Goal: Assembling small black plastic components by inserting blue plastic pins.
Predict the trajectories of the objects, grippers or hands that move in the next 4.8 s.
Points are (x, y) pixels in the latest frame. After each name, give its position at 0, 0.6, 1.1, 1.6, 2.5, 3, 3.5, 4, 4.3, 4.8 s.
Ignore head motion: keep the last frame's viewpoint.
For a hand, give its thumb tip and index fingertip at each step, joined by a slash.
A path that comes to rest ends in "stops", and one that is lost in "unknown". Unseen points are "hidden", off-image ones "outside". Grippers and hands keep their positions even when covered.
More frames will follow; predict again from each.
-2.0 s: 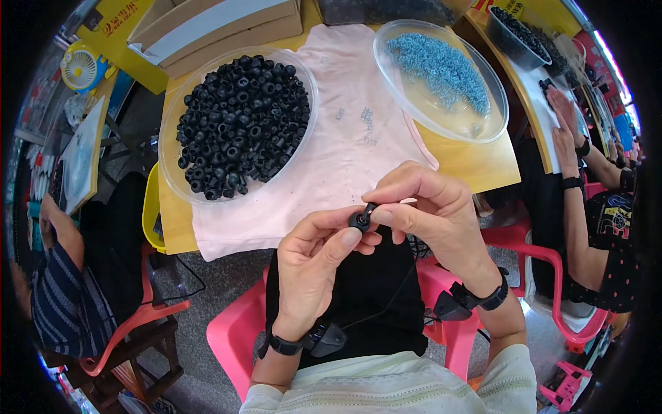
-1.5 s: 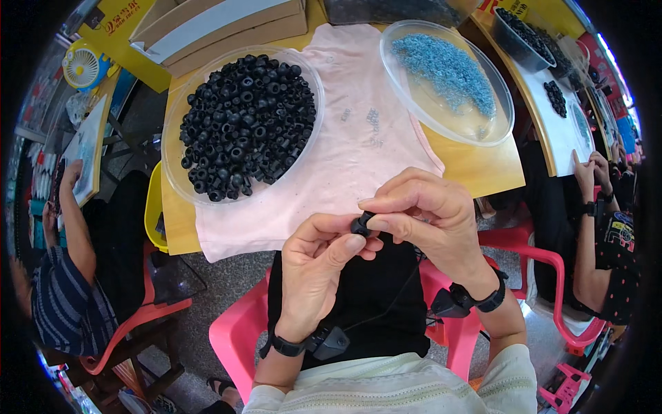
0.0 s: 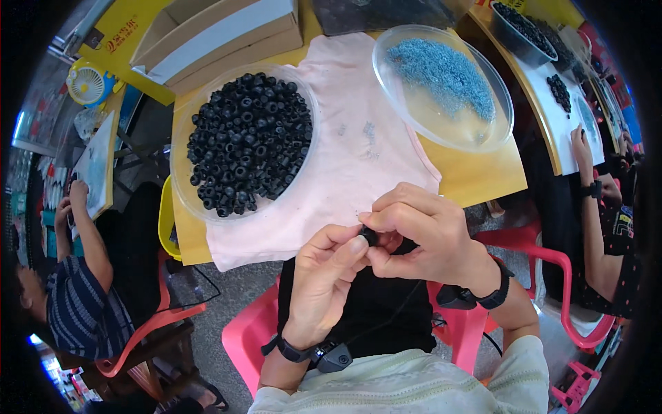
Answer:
black round plastic shell: (367, 237) (365, 230) (366, 210) (365, 210) (353, 212) (342, 194) (293, 240) (297, 244) (310, 252) (306, 251)
left hand: (352, 243)/(358, 228) (356, 243)/(355, 228) (354, 216)/(360, 201) (353, 221)/(360, 207) (343, 217)/(351, 203) (335, 202)/(338, 187) (279, 246)/(289, 224) (287, 253)/(296, 230) (300, 259)/(309, 239) (295, 260)/(304, 240)
right hand: (372, 244)/(368, 223) (377, 241)/(377, 220) (374, 223)/(376, 194) (378, 213)/(395, 205) (369, 190)/(373, 208) (386, 176)/(382, 184) (352, 261)/(353, 249) (339, 249)/(337, 245) (340, 235)/(338, 222) (344, 296)/(338, 285)

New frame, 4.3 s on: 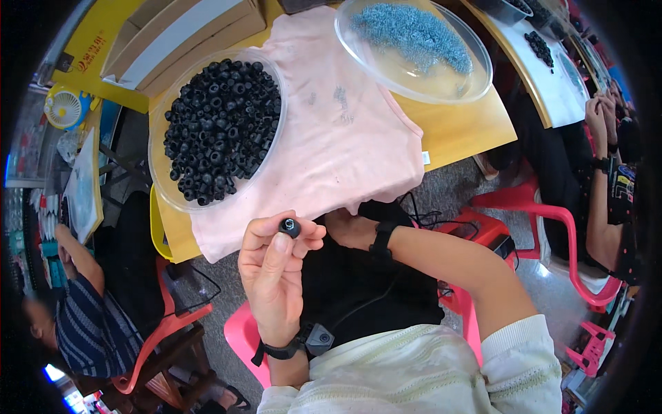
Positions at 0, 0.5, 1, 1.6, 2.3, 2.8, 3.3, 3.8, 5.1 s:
black round plastic shell: (290, 228) (285, 227) (321, 183) (317, 177) (342, 180) (349, 174) (337, 166) (323, 172) (336, 185)
small black plastic plunger: hidden hidden (360, 148) (361, 147) (371, 142) (357, 146) (347, 149) (332, 155) (341, 167)
left hand: (280, 235)/(287, 214) (274, 237)/(281, 215) (308, 191)/(315, 176) (308, 185)/(313, 168) (334, 189)/(341, 169) (342, 183)/(346, 164) (331, 173)/(335, 158) (316, 179)/(319, 164) (329, 194)/(330, 179)
right hand: (331, 214)/(327, 201) (339, 273)/(332, 263) (361, 160)/(366, 143) (372, 157)/(371, 141) (386, 148)/(377, 134) (369, 161)/(364, 140) (364, 151)/(352, 134) (344, 153)/(336, 139) (354, 166)/(348, 153)

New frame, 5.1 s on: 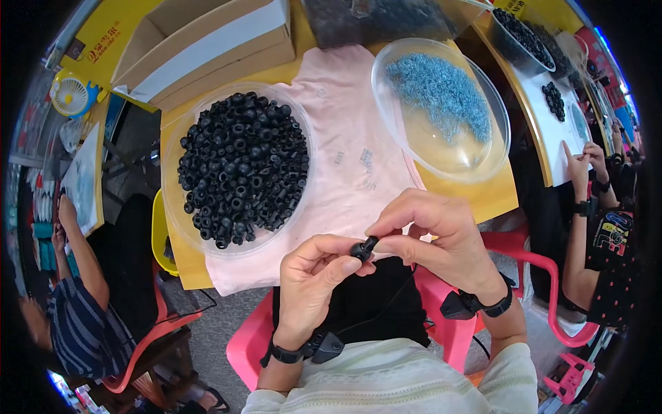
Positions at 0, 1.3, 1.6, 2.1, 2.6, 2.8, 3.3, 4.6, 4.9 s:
black round plastic shell: (360, 252) (363, 247) (364, 245) (374, 244) (376, 253) (374, 248) (393, 185) hidden hidden
left hand: (353, 260)/(354, 244) (355, 255)/(358, 240) (354, 250)/(361, 237) (360, 247)/(370, 235) (364, 257)/(375, 248) (358, 247)/(374, 242) (315, 242)/(348, 239) (257, 195)/(249, 185) (280, 246)/(285, 222)
right hand: (383, 245)/(378, 230) (382, 244)/(381, 232) (384, 248)/(383, 231) (384, 252)/(388, 231) (382, 258)/(395, 247) (377, 253)/(396, 246) (397, 201)/(409, 171) (383, 194)/(385, 191) (379, 192)/(382, 189)

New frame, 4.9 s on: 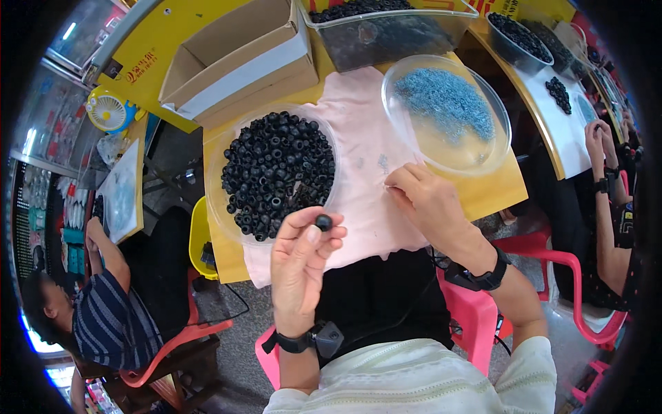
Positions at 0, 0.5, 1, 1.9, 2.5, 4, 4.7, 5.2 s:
black round plastic shell: (324, 223) (377, 240) (381, 250) (380, 246) (381, 251) (376, 236) (389, 239) (395, 236)
small black plastic plunger: hidden hidden hidden hidden (315, 181) (395, 211) (397, 233) (400, 228)
tiny blue spring pin: (386, 186) (387, 236) (385, 240) (381, 245) (384, 249) (377, 234) hidden hidden
left hand: (312, 231)/(316, 212) (374, 248)/(376, 219) (376, 252)/(382, 232) (367, 249)/(385, 240) (370, 253)/(385, 243) (367, 240)/(373, 226) (386, 248)/(384, 230) (390, 246)/(392, 231)
right hand: (396, 190)/(398, 187) (402, 239)/(401, 227) (396, 255)/(385, 239) (331, 176)/(331, 169) (323, 185)/(318, 176) (402, 217)/(401, 205) (408, 238)/(403, 225) (406, 233)/(400, 224)

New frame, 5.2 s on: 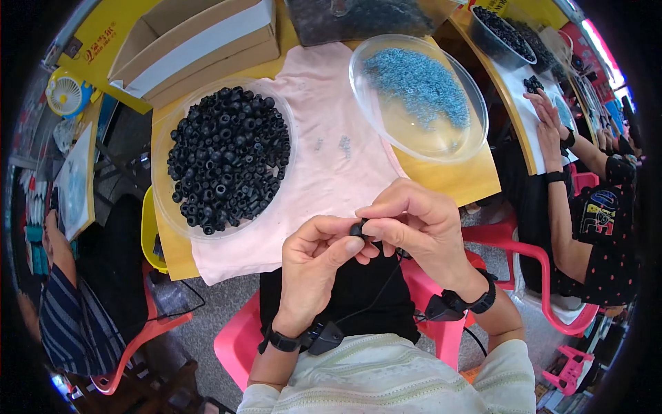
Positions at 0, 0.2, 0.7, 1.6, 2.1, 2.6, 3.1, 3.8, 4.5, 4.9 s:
black round plastic shell: (358, 230) (358, 226) (354, 226) (367, 233) (370, 223) (358, 229) (366, 215) (376, 194) hidden hidden
left hand: (352, 241)/(354, 224) (350, 236)/(353, 221) (342, 235)/(347, 223) (352, 234)/(360, 227) (354, 219)/(363, 212) (347, 217)/(351, 218) (330, 226)/(348, 230) (342, 218)/(366, 221) (241, 157)/(258, 112) (255, 154)/(259, 131)
right hand: (372, 227)/(365, 217) (370, 218)/(362, 210) (369, 224)/(359, 204) (368, 237)/(372, 220) (374, 230)/(372, 204) (361, 238)/(373, 215) (357, 241)/(366, 228) (378, 206)/(383, 176) outside (346, 163)/(336, 153)

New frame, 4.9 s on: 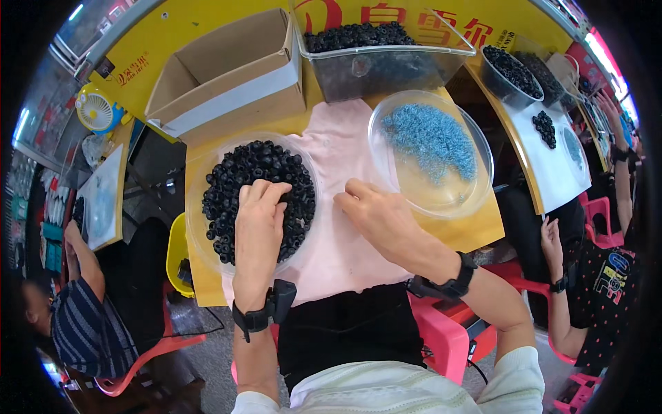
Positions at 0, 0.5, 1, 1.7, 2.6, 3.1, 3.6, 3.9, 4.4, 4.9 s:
black round plastic shell: hidden hidden (332, 257) (357, 272) (346, 282) (343, 283) (336, 278) (339, 273) (355, 272) (366, 275)
small black plastic plunger: hidden hidden hidden hidden hidden (348, 232) (363, 240) (367, 245) (376, 256) (376, 268)
tiny blue spring pin: hidden hidden (369, 231) hidden (348, 282) (346, 284) (337, 278) (341, 272) (357, 270) hidden
left hand: (283, 205)/(287, 186) (279, 217)/(274, 204) (327, 267)/(326, 241) (349, 281)/(355, 260) (339, 283)/(347, 276) (336, 285)/(343, 276) (327, 279)/(337, 271) (330, 275)/(337, 267) (346, 280)/(351, 267) (361, 285)/(360, 268)
right hand: (362, 216)/(353, 207) (353, 214)/(352, 207) (378, 239)/(372, 223) (368, 279)/(366, 261) (301, 220)/(293, 212) (359, 236)/(356, 227) (379, 247)/(375, 237) (372, 253)/(367, 244) (384, 257)/(376, 244) (384, 269)/(381, 257)

